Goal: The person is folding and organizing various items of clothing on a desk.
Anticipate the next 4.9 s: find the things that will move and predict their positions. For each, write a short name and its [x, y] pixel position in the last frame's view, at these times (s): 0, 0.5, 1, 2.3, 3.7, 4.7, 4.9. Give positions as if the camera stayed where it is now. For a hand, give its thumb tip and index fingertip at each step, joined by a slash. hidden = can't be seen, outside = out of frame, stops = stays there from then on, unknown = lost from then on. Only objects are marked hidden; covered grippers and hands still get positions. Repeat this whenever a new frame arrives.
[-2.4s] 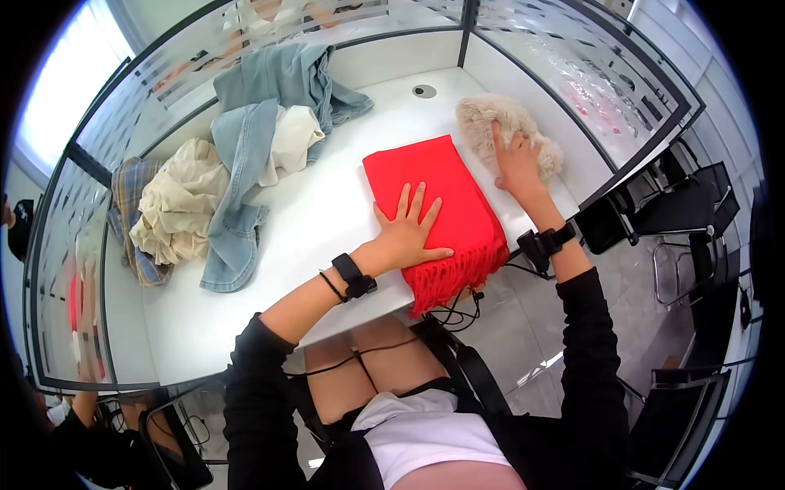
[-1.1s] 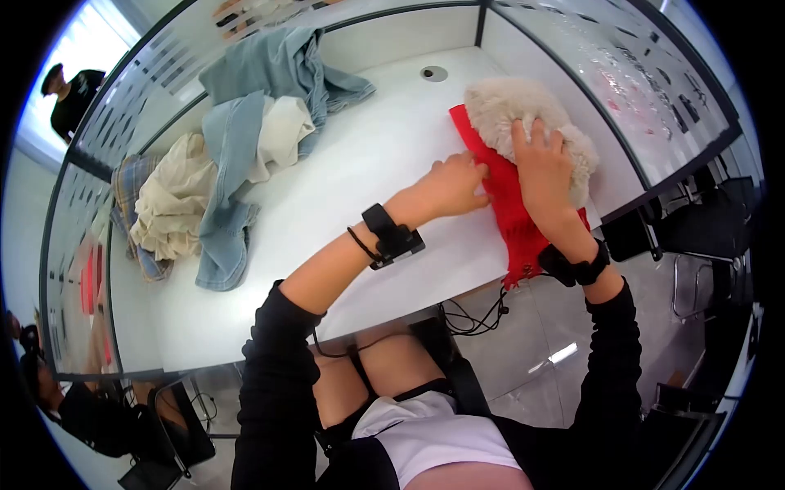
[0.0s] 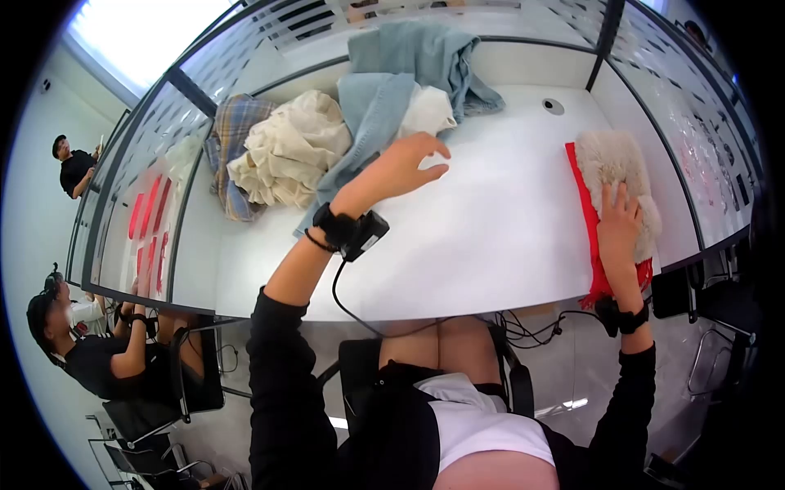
light blue jeans: [392, 88] [392, 88] [375, 98] [435, 113] [387, 180] stops
cream pajama top: [300, 135] [300, 135] [300, 135] [294, 138] [323, 145] [411, 135] [406, 138]
left hand: [444, 170]/[445, 158] [342, 183]/[347, 172] [318, 219]/[321, 192] [314, 176]/[304, 146] [273, 204]/[256, 171] [271, 172]/[269, 141] [334, 203]/[338, 156]
right hand: [611, 214]/[610, 184] [513, 189]/[514, 150] [371, 203]/[345, 158] [523, 178]/[523, 170] [382, 121]/[396, 126] [568, 120]/[579, 93] [498, 179]/[479, 112]

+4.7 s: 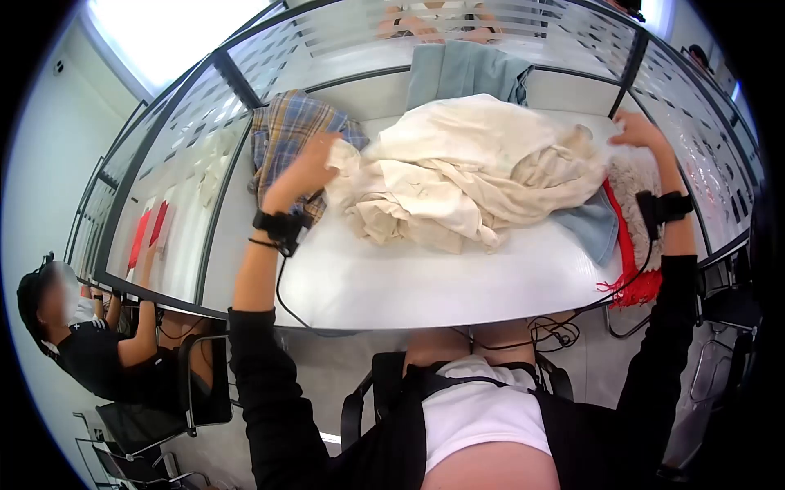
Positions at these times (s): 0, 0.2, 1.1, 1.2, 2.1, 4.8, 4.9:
cream pajama top: [485, 147] [484, 149] [469, 86] [442, 40] stops
cream pajama pants: [411, 214] [411, 214] [411, 214] [411, 214] [444, 233] hidden [464, 162]
left hand: [337, 169]/[339, 136] [417, 204]/[426, 157] [403, 151]/[390, 101] [402, 229]/[411, 173] [398, 221]/[410, 216] unknown
right hand: [610, 145]/[616, 122] [557, 192]/[544, 133] [563, 98]/[563, 78] [556, 140]/[551, 117] [484, 193]/[479, 186] unknown

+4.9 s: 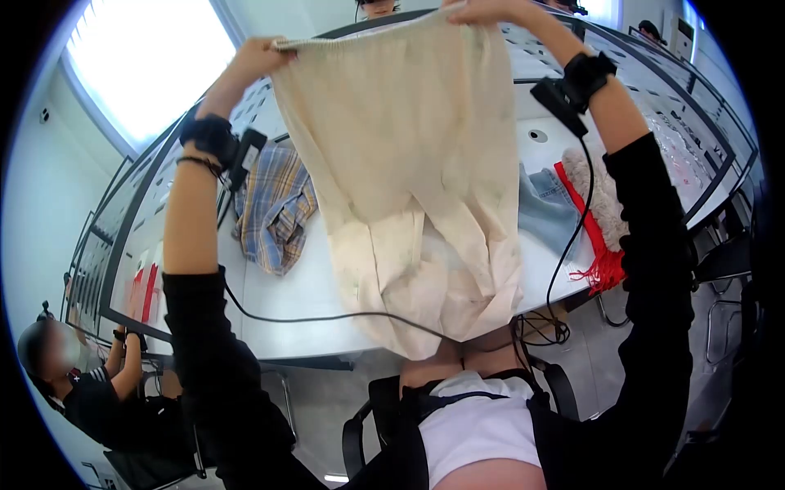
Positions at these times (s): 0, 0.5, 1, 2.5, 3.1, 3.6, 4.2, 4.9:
cream pajama pants: [411, 184] [412, 186] [416, 186] [428, 181] [424, 197] [429, 190] [422, 181] [418, 178]
left hand: [295, 54]/[295, 50] [304, 70]/[305, 75] [313, 89]/[316, 91] [309, 108]/[283, 121] [330, 105]/[315, 103] [340, 98]/[325, 89] [329, 130]/[321, 123] [343, 143]/[335, 138]
right hand: [451, 27]/[448, 18] [444, 46]/[451, 45] [460, 55]/[461, 55] [501, 64]/[524, 64] [477, 75]/[491, 69] [473, 66]/[479, 53] [482, 84]/[483, 75] [488, 104]/[490, 98]

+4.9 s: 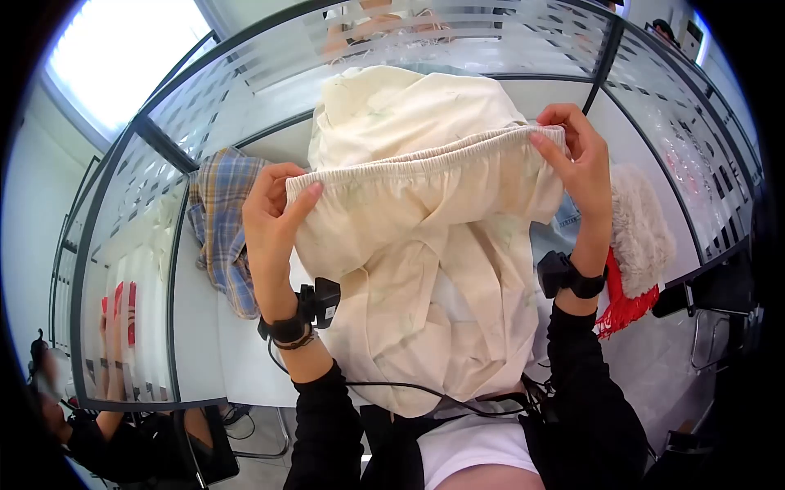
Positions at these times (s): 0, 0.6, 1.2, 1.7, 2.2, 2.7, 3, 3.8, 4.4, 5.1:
cream pajama pants: [429, 251] [437, 279] [452, 293] [476, 278] [499, 279] [499, 270] [492, 262] [469, 289] stops
left hand: [316, 185]/[303, 175] [344, 191]/[326, 184] [369, 182]/[339, 160] [437, 218]/[446, 196] [509, 253]/[516, 213] [491, 227]/[499, 192] [461, 190]/[440, 143] [442, 198]/[429, 176] [453, 196]/[440, 177] [450, 198]/[448, 189]
right hand: [537, 134]/[540, 124] [520, 231]/[486, 229] [486, 233]/[460, 211] [490, 209]/[473, 137] [511, 201]/[496, 134] [512, 235]/[499, 142] [527, 225]/[499, 143] [498, 240]/[467, 215] [485, 244]/[464, 230] [483, 246]/[463, 234]

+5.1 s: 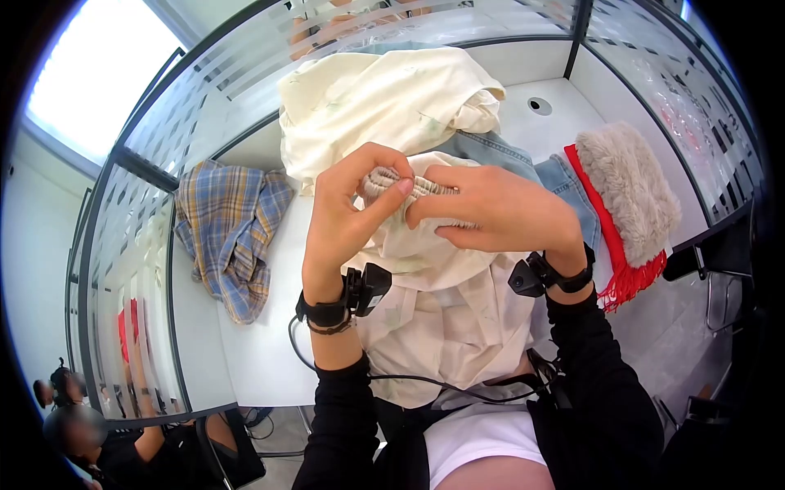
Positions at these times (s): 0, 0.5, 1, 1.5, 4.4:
cream pajama pants: [439, 282] [440, 283] [454, 242] [464, 240] hidden
left hand: [405, 183]/[403, 174] [406, 185]/[404, 178] [405, 171]/[403, 143] [438, 202]/[437, 197] unknown
right hand: [451, 231]/[426, 221] [452, 235]/[426, 226] [501, 159]/[481, 141] [509, 150]/[490, 133] unknown

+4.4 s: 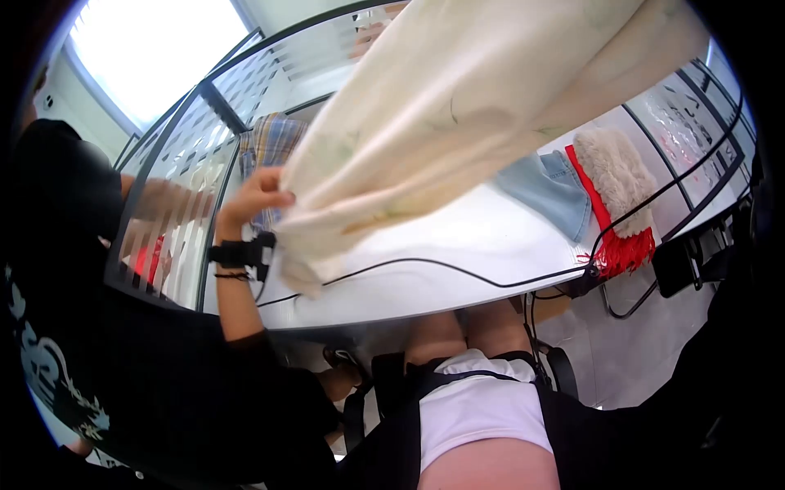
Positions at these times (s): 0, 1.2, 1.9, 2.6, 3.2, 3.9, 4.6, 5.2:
cream pajama pants: hidden [494, 208] [505, 217] [496, 213] [498, 213] [489, 209] [467, 249] [459, 243]

